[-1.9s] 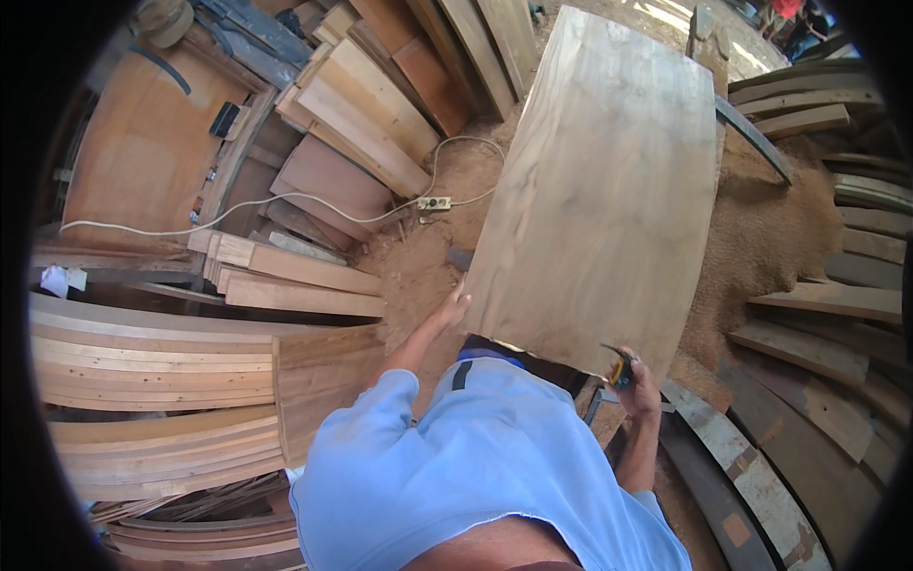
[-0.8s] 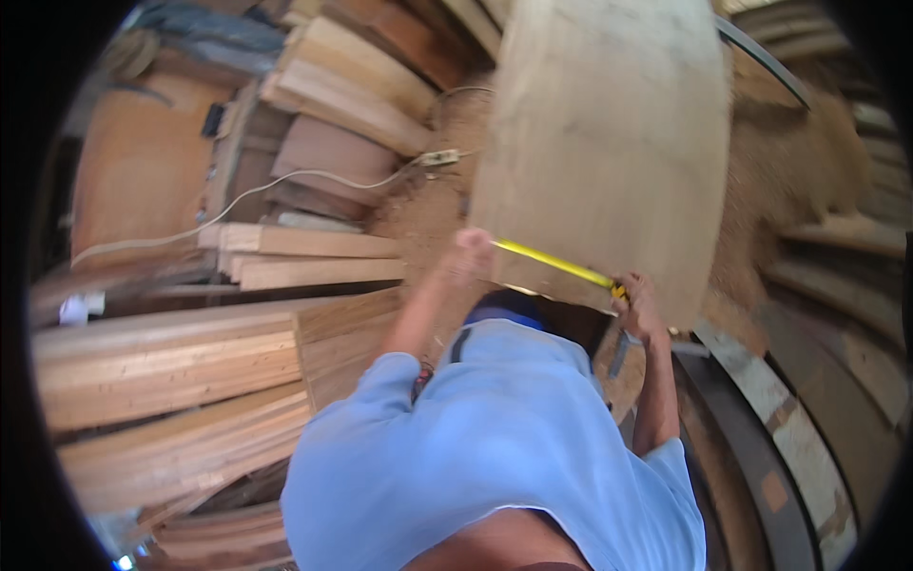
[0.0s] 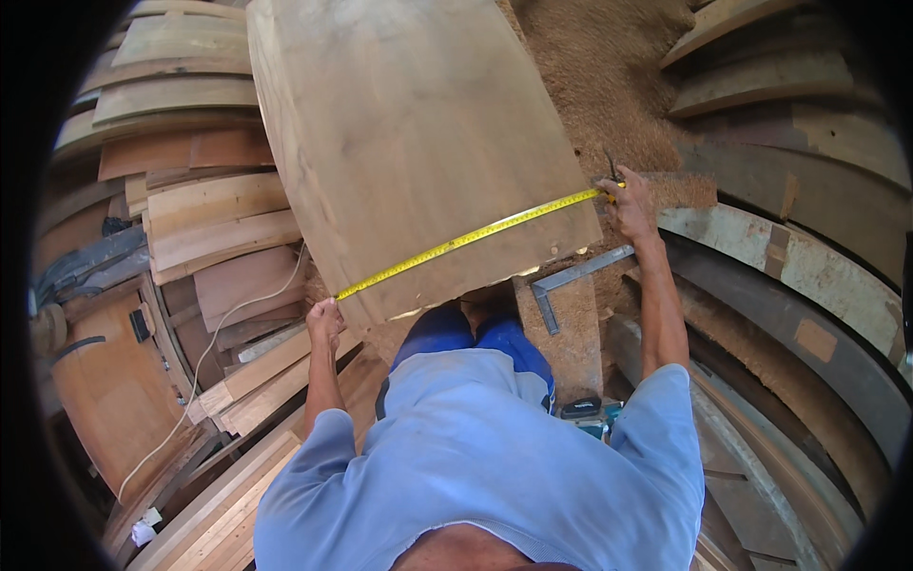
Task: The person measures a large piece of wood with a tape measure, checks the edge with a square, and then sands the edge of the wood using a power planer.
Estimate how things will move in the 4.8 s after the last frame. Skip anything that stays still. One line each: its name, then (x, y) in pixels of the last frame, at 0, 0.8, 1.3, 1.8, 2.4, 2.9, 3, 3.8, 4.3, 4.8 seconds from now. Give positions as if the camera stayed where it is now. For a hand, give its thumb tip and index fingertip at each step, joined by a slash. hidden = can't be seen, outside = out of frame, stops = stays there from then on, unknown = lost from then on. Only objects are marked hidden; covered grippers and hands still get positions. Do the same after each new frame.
large wooden panel: (417, 150) (417, 150) (397, 109) (391, 99) (316, 119) (323, 103) (318, 92) outside outside outside
yellow tape measure: (611, 190) (605, 194) (576, 336) (556, 363) stops
metal try square: (566, 276) (566, 276) (566, 276) (566, 276) (566, 276) (566, 276) (566, 276) (566, 276) (566, 276) (674, 272)
left hand: (331, 297)/(334, 299) (339, 296)/(340, 300) (374, 288)/(380, 284) (373, 289)/(382, 285) (260, 327)/(268, 296) (227, 438)/(210, 346) (247, 492)/(203, 362) (587, 526)/outside (566, 448)/(589, 558) (567, 459)/(575, 551)
right hand: (610, 207)/(601, 184) (610, 207)/(600, 187) (580, 336)/(588, 310) (589, 228)/(617, 214) (541, 216)/(567, 211) (472, 255)/(480, 259) (452, 275)/(467, 264) (542, 431)/(568, 357) (548, 280)/(563, 277) (679, 252)/(692, 252)

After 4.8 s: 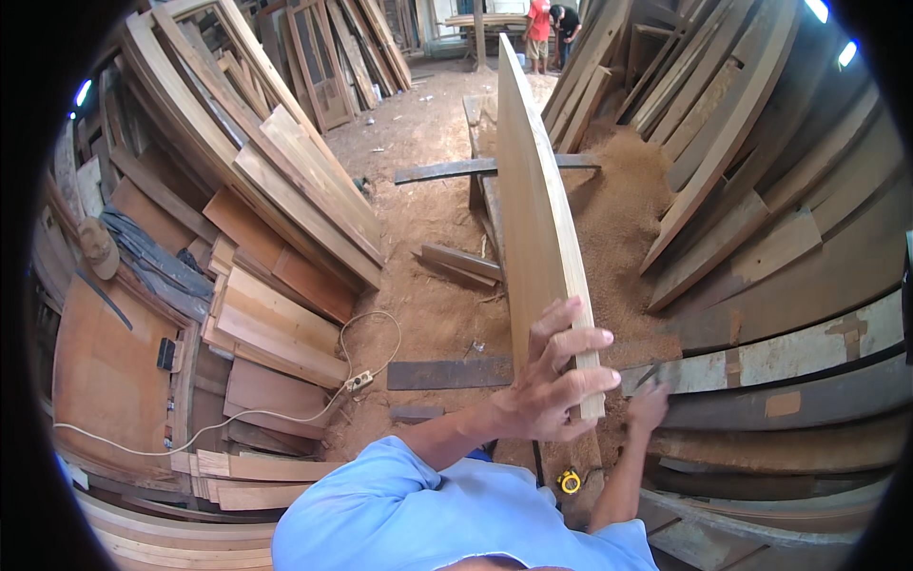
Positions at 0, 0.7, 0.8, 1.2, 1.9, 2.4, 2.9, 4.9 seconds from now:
large wooden panel: (539, 228) (543, 234) (542, 236) (537, 236) (529, 232) (509, 248) (556, 248) (575, 253)
metal try square: (645, 378) (496, 99) (487, 104) (475, 108) (471, 92) (552, 118) (578, 165) (627, 421)
left hand: (596, 403)/(611, 382) (614, 421)/(622, 402) (611, 420)/(618, 410) (603, 422)/(607, 416) (584, 426)/(586, 420) (546, 405)/(515, 348) (619, 391)/(582, 313) (615, 388)/(583, 318)
right hand: (652, 380)/(662, 381) (554, 125)/(555, 118) (543, 126)/(542, 119) (534, 127)/(532, 118) (525, 115)/(531, 108) (579, 188)/(576, 181) (640, 262)/(641, 251) (574, 441)/(580, 428)

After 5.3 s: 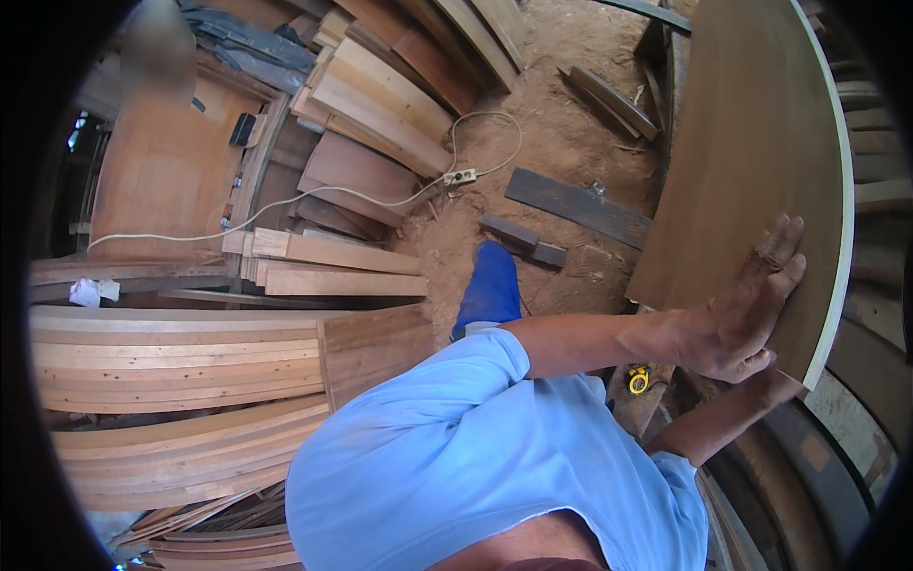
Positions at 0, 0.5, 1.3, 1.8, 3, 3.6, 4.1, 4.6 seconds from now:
large wooden panel: (749, 164) (747, 111) (748, 108) (757, 130) (754, 84) (759, 92) (752, 55) (758, 62)
left hand: (764, 350)/(795, 259) (721, 345)/(773, 260) (416, 176)/(430, 159) (421, 169)/(435, 155) (504, 60)/(513, 56) (580, 19)/(590, 7) stops
right hand: (809, 326)/(825, 303) (826, 358)/(848, 314) (820, 418)/(819, 426) (830, 435)/(831, 439) (843, 101)/(878, 148) unknown

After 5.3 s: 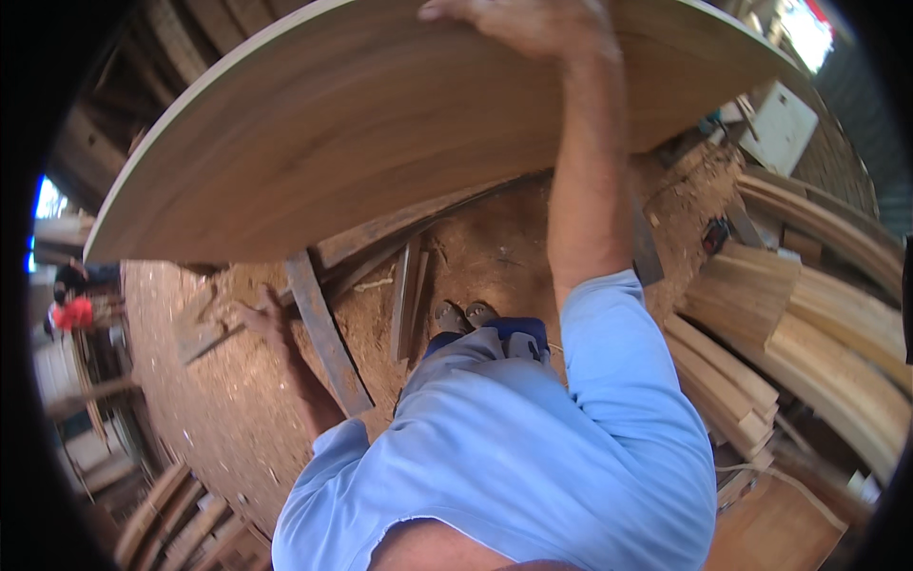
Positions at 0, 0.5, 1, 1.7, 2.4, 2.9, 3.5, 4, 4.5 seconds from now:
large wooden panel: (414, 121) (455, 121) (472, 117) (461, 96) (450, 90) (424, 94) (417, 93) (406, 100) (400, 110)
left hand: (268, 285)/(237, 300) (175, 116)/(172, 100) (147, 145)/(158, 138) (162, 121)/(176, 108) (165, 110)/(177, 104) (153, 135)/(174, 115) (162, 141)/(177, 119) (165, 138)/(182, 113) (171, 148)/(182, 129)
right hand: (436, 6)/outside (401, 32)/outside (483, 30)/outside (572, 11)/outside (562, 1)/outside (590, 16)/outside (580, 28)/outside (603, 20)/outside (719, 37)/(739, 7)

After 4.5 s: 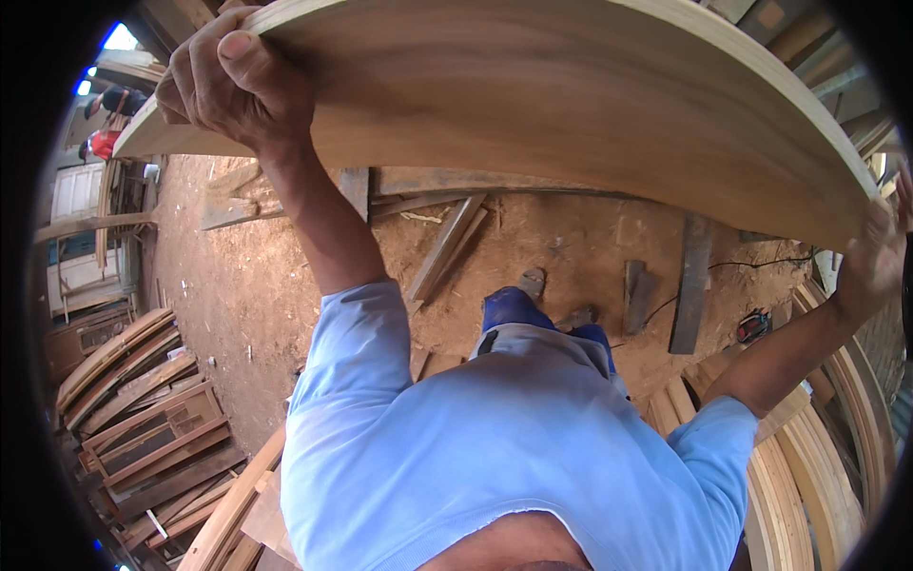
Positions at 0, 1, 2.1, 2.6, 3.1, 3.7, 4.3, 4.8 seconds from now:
large wooden panel: (549, 100) (474, 115) (594, 415) (556, 389) (576, 355) (582, 321) (533, 311) (523, 303)
left hand: (230, 40)/(261, 15) (207, 162)/(196, 159) (269, 182)/(286, 153) (289, 215)/(315, 189) (300, 210)/(326, 203) (340, 205)/(360, 212) (340, 217)/(363, 223) (348, 219)/(369, 225)

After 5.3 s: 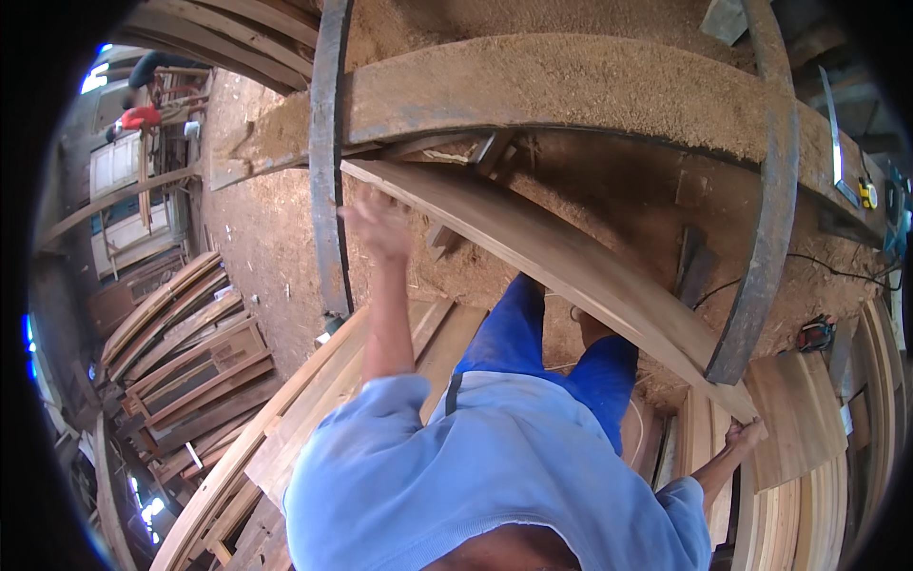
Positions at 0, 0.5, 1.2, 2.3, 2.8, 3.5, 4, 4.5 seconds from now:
large wooden panel: (556, 257) (571, 259) (554, 248) (565, 260) (579, 272) (609, 287) (617, 292) (564, 272)
left hand: (344, 205)/(364, 187) (450, 185)/(445, 178) (454, 191)/(460, 192) (423, 192)/(431, 190) (385, 184)/(412, 176) (542, 247)/(557, 245) (557, 260)/(568, 250) (651, 327)/(649, 318)
right hand: (757, 416)/(751, 405) (753, 404)/(739, 391) (688, 343)/(675, 337) (673, 328)/(659, 327) (658, 355)/(645, 345) (702, 425)/(697, 420) (766, 387)/(763, 386) (799, 350)/(793, 354)

